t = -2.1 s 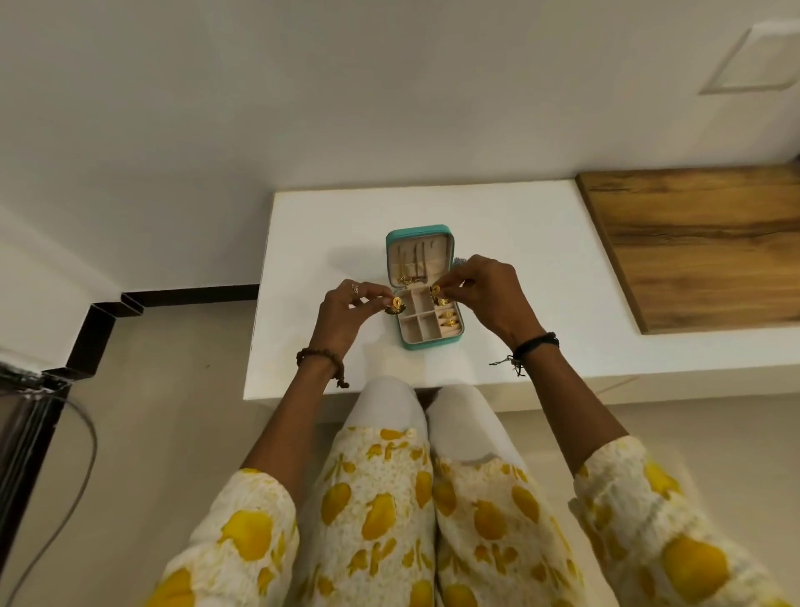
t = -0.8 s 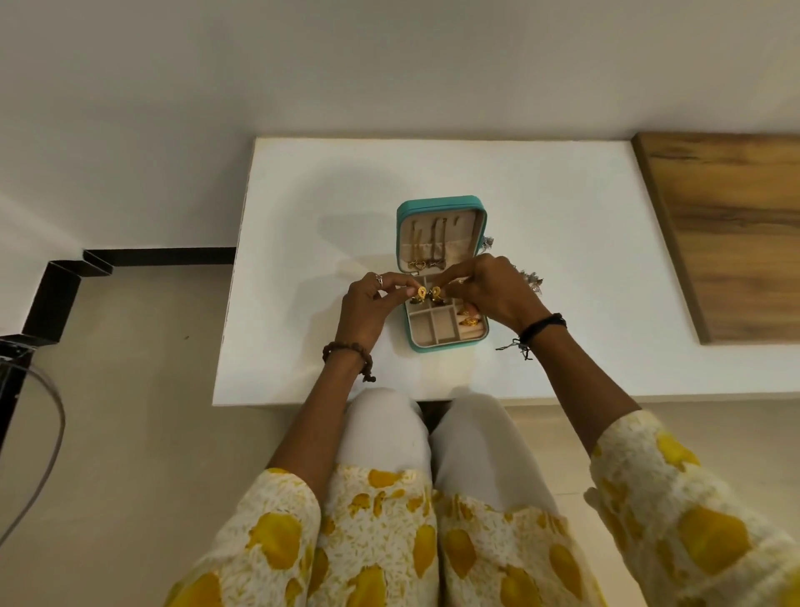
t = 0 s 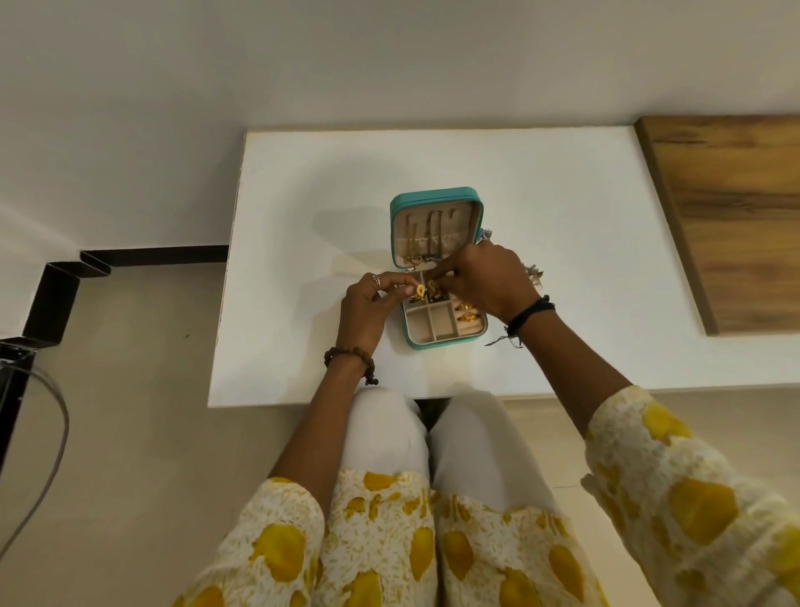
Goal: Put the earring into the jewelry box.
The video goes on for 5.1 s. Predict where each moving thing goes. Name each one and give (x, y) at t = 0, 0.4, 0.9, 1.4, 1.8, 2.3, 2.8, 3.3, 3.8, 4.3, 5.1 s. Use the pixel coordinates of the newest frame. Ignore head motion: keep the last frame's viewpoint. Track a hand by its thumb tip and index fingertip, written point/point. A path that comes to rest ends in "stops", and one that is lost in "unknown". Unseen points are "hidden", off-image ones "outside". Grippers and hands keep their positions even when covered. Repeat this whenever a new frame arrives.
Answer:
gold earring: (419, 292) (433, 275) (433, 282) stops
triangular earring: (535, 277) (535, 277) (535, 277) (535, 277) (535, 277) (535, 277) (540, 279) (537, 287) (564, 305) (549, 302) (549, 301)
left hand: (408, 288)/(415, 274) (420, 272)/(428, 259) (426, 279)/(424, 275) (423, 278)/(421, 270) (423, 285)/(418, 272) (438, 285)/(432, 282) (513, 284)/(508, 285) (519, 271)/(514, 271) (487, 323)/(486, 317) (476, 316)/(475, 313) (485, 297)/(479, 287)
right hand: (434, 272)/(426, 263) (448, 262)/(438, 270) (441, 276)/(441, 275) (446, 278)/(436, 271) (448, 273)/(445, 279) (449, 279)/(444, 276) (554, 276)/(548, 275) (550, 277)/(543, 280) (572, 301)/(580, 295) (567, 300)/(574, 295) (509, 274)/(505, 275)

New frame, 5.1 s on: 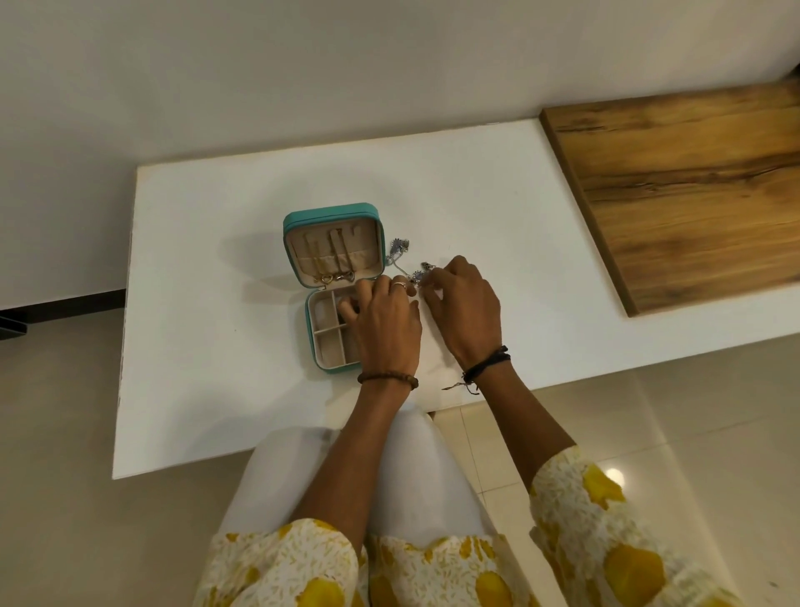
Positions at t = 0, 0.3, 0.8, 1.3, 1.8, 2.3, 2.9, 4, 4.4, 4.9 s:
triangular earring: hidden (470, 285) (472, 296) (474, 306) (485, 293) hidden hidden (490, 294) stops
silver double-drop earring: hidden hidden hidden hidden hidden hidden hidden (452, 240) (456, 249) (463, 254)
left hand: (411, 309)/(402, 300) (426, 298)/(425, 301) (452, 324)/(444, 323) (455, 312)/(457, 314) (469, 311)/(466, 307) (413, 276)/(413, 274) (414, 281)/(418, 275) (450, 268)/(434, 240) (442, 278)/(442, 262) (424, 282)/(429, 253)
right hand: (430, 283)/(428, 283) (477, 281)/(478, 288) (471, 303)/(472, 307) (475, 302)/(491, 286) (496, 277)/(501, 265) (458, 276)/(461, 283) (432, 286)/(434, 285) (468, 216)/(457, 223) (468, 235)/(459, 237) (478, 241)/(473, 243)

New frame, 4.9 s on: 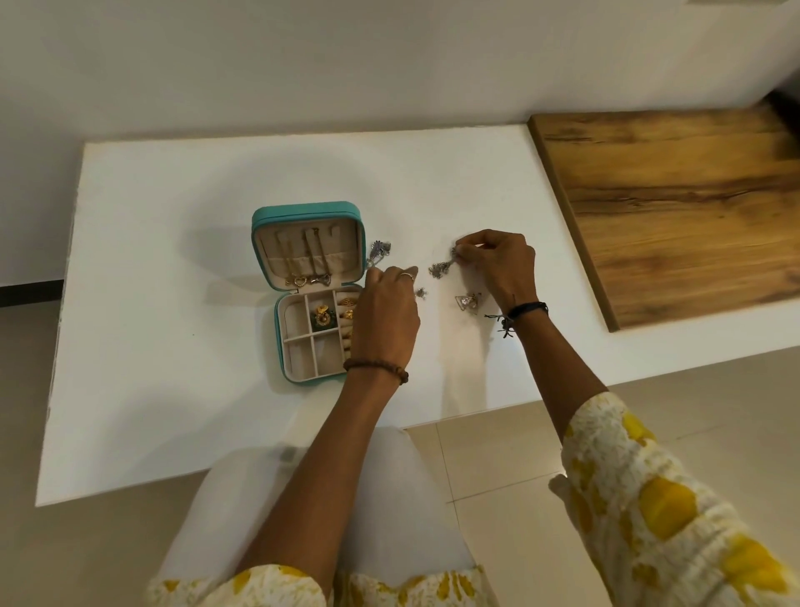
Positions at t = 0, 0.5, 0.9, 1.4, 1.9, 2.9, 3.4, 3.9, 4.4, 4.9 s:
silver double-drop earring: hidden (398, 287) (398, 287) (410, 280) (439, 257) (460, 274) (454, 271) stops
left hand: (404, 289)/(410, 258) (373, 286)/(384, 265) (371, 283)/(379, 261) (399, 269)/(400, 256) (437, 246)/(436, 244) (452, 279)/(444, 274) (385, 281)/(385, 275) (368, 287)/(353, 264) (356, 281)/(339, 259) (359, 249)/(357, 243)
right hand: (462, 248)/(457, 249) (414, 286)/(414, 281) (420, 278)/(418, 286) (420, 263)/(411, 265) (448, 243)/(439, 237) (476, 262)/(473, 259) (443, 247)/(436, 248) (375, 281)/(376, 279) (367, 262)/(363, 252) (395, 241)/(388, 242)

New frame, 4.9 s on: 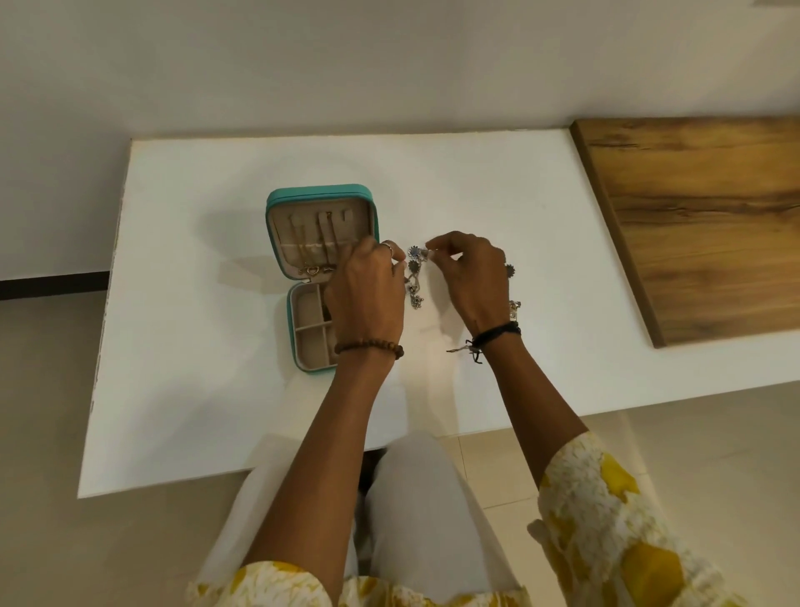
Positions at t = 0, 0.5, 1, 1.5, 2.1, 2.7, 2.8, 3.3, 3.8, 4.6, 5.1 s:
silver chain earring: (416, 260) (438, 258) (465, 254) (503, 319) (481, 349) (475, 357) stops
silver chain earring: (414, 290) (430, 295) (447, 301) (437, 287) (437, 287) (437, 287) (432, 282) (445, 290) (461, 329) (458, 337) (458, 337)
left hand: (400, 254)/(397, 247) (428, 258)/(424, 237) (462, 266)/(461, 251) (496, 334)/(492, 328) (473, 347)/(459, 351) (406, 283)/(413, 280) (407, 282)/(412, 277) (461, 301)/(458, 265) (458, 329)/(448, 340) (484, 305)/(489, 310) (512, 291)/(513, 288)
right hand: (434, 246)/(427, 247) (436, 244)/(433, 243) (474, 240)/(471, 240) (516, 305)/(513, 305) (501, 339)/(499, 337) (434, 295)/(435, 289) (433, 291)/(434, 286) (465, 279)/(452, 275) (473, 321)/(467, 322) (550, 307)/(541, 303) (533, 308)/(522, 310)

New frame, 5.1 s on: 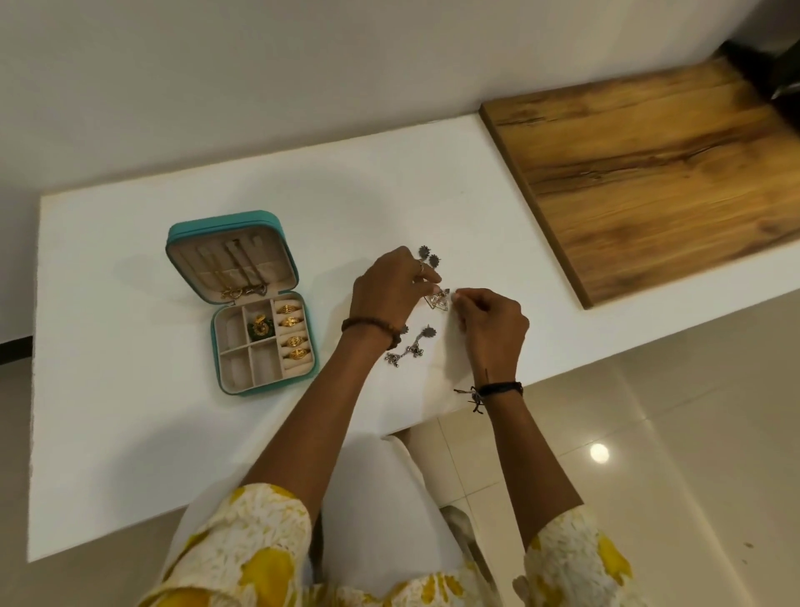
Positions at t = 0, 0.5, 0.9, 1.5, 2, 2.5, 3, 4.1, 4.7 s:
triangular earring: (434, 299) (440, 300) (379, 301) (206, 354) (256, 358) (262, 361) hidden (268, 366) (268, 366)
triangular earring: (442, 300) (447, 299) (392, 295) (209, 358) (264, 357) (268, 361) hidden (272, 372) (272, 372)
left hand: (436, 280)/(438, 276) (450, 284)/(447, 285) (380, 287)/(377, 280) (197, 354)/(198, 338) (249, 348)/(242, 336) (242, 355)/(242, 333) (240, 353)/(229, 342) (362, 322)/(373, 316) (405, 325)/(407, 324)
right hand: (459, 293)/(452, 296) (455, 289)/(448, 291) (400, 278)/(390, 279) (197, 349)/(189, 346) (260, 348)/(260, 332) (268, 351)/(268, 310) (255, 353)/(263, 308) (414, 323)/(409, 311) (426, 333)/(425, 335)

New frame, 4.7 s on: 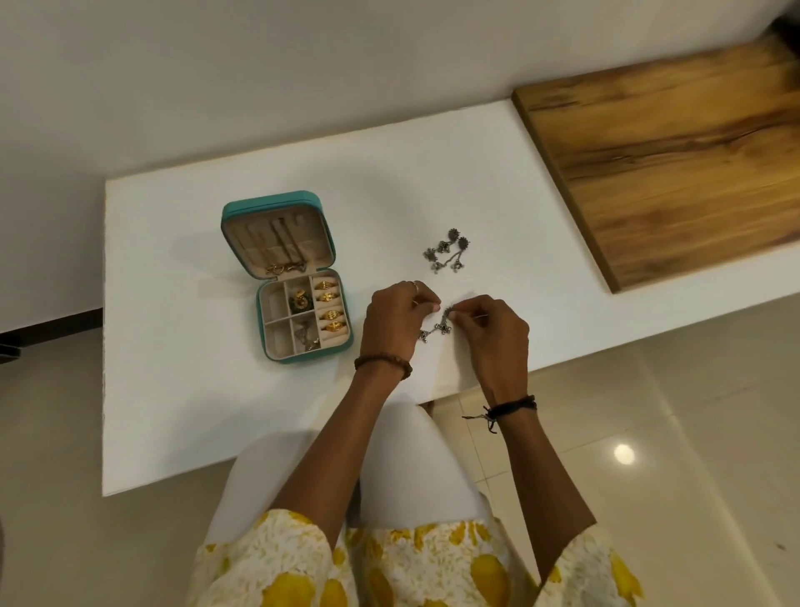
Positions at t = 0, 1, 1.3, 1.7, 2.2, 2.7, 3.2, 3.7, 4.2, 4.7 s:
silver double-drop earring: (442, 245) (442, 245) (442, 245) (442, 245) (442, 245) (442, 245) (442, 245) (442, 245) (447, 254) (384, 267)
silver double-drop earring: (454, 255) (454, 255) (454, 255) (454, 255) (454, 255) (454, 255) (454, 255) (454, 255) (459, 256) (426, 261)
silver chain earring: (440, 325) (272, 299) (270, 329) (270, 337) (284, 337) (283, 343) (283, 343) (283, 343) (283, 343) hidden
silver chain earring: (432, 310) (268, 304) (265, 329) (270, 339) (285, 338) (282, 338) (280, 339) (277, 340) (277, 340) hidden
left hand: (434, 303)/(436, 302) (260, 296)/(257, 281) (254, 320)/(253, 312) (259, 331)/(259, 324) (267, 328)/(266, 319) (275, 325)/(264, 324) (340, 328)/(338, 333) (437, 236)/(441, 226) (444, 245)/(451, 242) (371, 242)/(375, 243)
right hand: (455, 311)/(454, 313) (280, 287)/(280, 282) (271, 311)/(271, 305) (275, 320)/(277, 318) (290, 315)/(295, 322) (287, 315)/(300, 315) (353, 312)/(350, 315) (469, 243)/(474, 243) (469, 244)/(467, 250) (439, 236)/(429, 239)

